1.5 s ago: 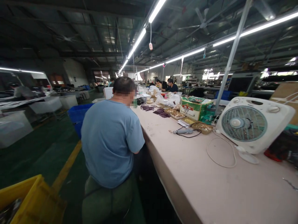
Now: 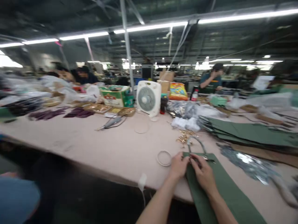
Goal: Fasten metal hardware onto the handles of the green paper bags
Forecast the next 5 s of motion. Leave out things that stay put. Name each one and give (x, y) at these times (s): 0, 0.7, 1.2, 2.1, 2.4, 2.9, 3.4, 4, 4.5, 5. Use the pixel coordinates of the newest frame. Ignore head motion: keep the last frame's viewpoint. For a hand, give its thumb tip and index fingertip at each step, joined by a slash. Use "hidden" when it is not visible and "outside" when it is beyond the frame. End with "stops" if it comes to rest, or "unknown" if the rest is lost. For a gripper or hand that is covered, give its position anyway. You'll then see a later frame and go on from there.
green bag panel with handle and beige backing: (219, 196) (232, 219) (231, 215) (237, 221) (234, 214) (229, 220) (231, 218) (230, 222) (230, 214) (227, 206)
left hand: (183, 152)/(182, 150) (165, 158)/(165, 154) (166, 158)/(167, 156) (193, 156)/(189, 160) (195, 160)/(190, 159) (195, 161)/(190, 158) (207, 158)/(196, 156) (209, 159)/(193, 153) (210, 162)/(196, 159) (209, 161)/(196, 157)

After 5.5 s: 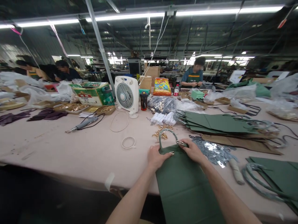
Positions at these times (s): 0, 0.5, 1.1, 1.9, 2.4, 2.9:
green bag panel with handle and beige backing: (184, 192) (185, 190) (192, 209) (203, 214) (201, 212) (210, 211)
left hand: (172, 154)/(165, 149) (172, 153)/(165, 150) (156, 146)/(154, 143) (157, 162)/(158, 158) (162, 158)/(164, 156) (166, 150)/(169, 153)
right hand: (178, 145)/(178, 144) (185, 147)/(183, 141) (195, 148)/(193, 146) (178, 169)/(177, 159) (162, 168)/(163, 158) (169, 171)/(166, 154)

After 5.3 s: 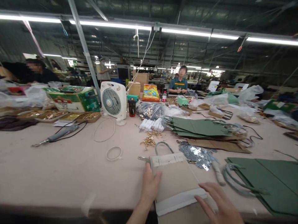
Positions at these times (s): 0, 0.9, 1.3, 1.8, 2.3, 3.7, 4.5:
green bag panel with handle and beige backing: (179, 196) (179, 203) (182, 206) (182, 209) (183, 211) stops
left hand: (158, 172)/(151, 158) (176, 167)/(172, 160) (176, 168)/(174, 160) (177, 173)/(174, 163) (175, 172)/(174, 162) (88, 196)/(90, 189) (126, 182)/(131, 182)

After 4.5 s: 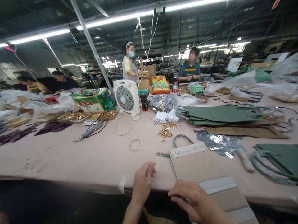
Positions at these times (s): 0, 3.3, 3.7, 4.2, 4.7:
left hand: (151, 166)/(154, 166) (97, 185)/(94, 194) (120, 182)/(118, 180) (120, 180)/(117, 175) (169, 176)/(168, 172)
right hand: (173, 200)/(168, 202) (178, 216)/(173, 210) outside outside (202, 200)/(196, 193)

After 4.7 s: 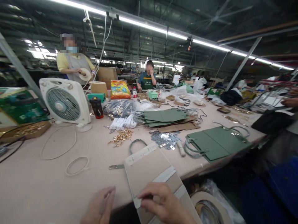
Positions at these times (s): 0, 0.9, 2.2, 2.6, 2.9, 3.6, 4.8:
small silver backing plate: hidden (162, 138) (140, 156) (140, 155) (143, 155) stops
left hand: (116, 194)/(117, 188) (144, 166)/(141, 155) (148, 159)/(142, 155) (147, 158)/(143, 151) (145, 157)/(142, 149) (148, 160)/(143, 150) (156, 152)/(153, 150)
right hand: (142, 206)/(139, 200) (163, 141)/(164, 141) (142, 154)/(140, 157) (143, 153)/(141, 153) (154, 158)/(151, 157) (177, 138)/(177, 139) (166, 136)/(165, 135)

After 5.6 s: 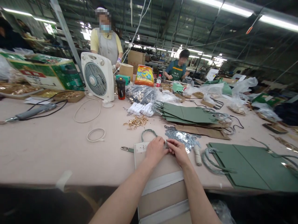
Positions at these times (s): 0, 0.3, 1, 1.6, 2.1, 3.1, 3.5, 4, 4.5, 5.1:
green bag panel with handle and beige backing: (162, 185) (163, 183) (162, 183) (161, 180) (162, 187) (155, 187) (156, 186) (158, 187) (162, 186) (163, 185)
beige wrapped cylindrical tool: (197, 156) (197, 156) (197, 156) (197, 156) (197, 156) (197, 156) (197, 156) (197, 156) (196, 154) (185, 141)
left hand: (168, 149)/(165, 145) (168, 149)/(164, 144) (168, 148)/(165, 144) (166, 150)/(168, 144) (142, 159)/(142, 148) (144, 159)/(141, 149) (143, 158)/(142, 149) (142, 157)/(140, 149) (165, 160)/(170, 150) (170, 157)/(169, 149)
right hand: (168, 143)/(166, 141) (167, 143)/(165, 142) (169, 142)/(169, 140) (200, 145)/(204, 146) (200, 140)/(203, 140) (143, 147)/(142, 147) (140, 150)/(138, 151) (142, 151)/(141, 146) (195, 149)/(198, 148) (190, 138)/(187, 133)

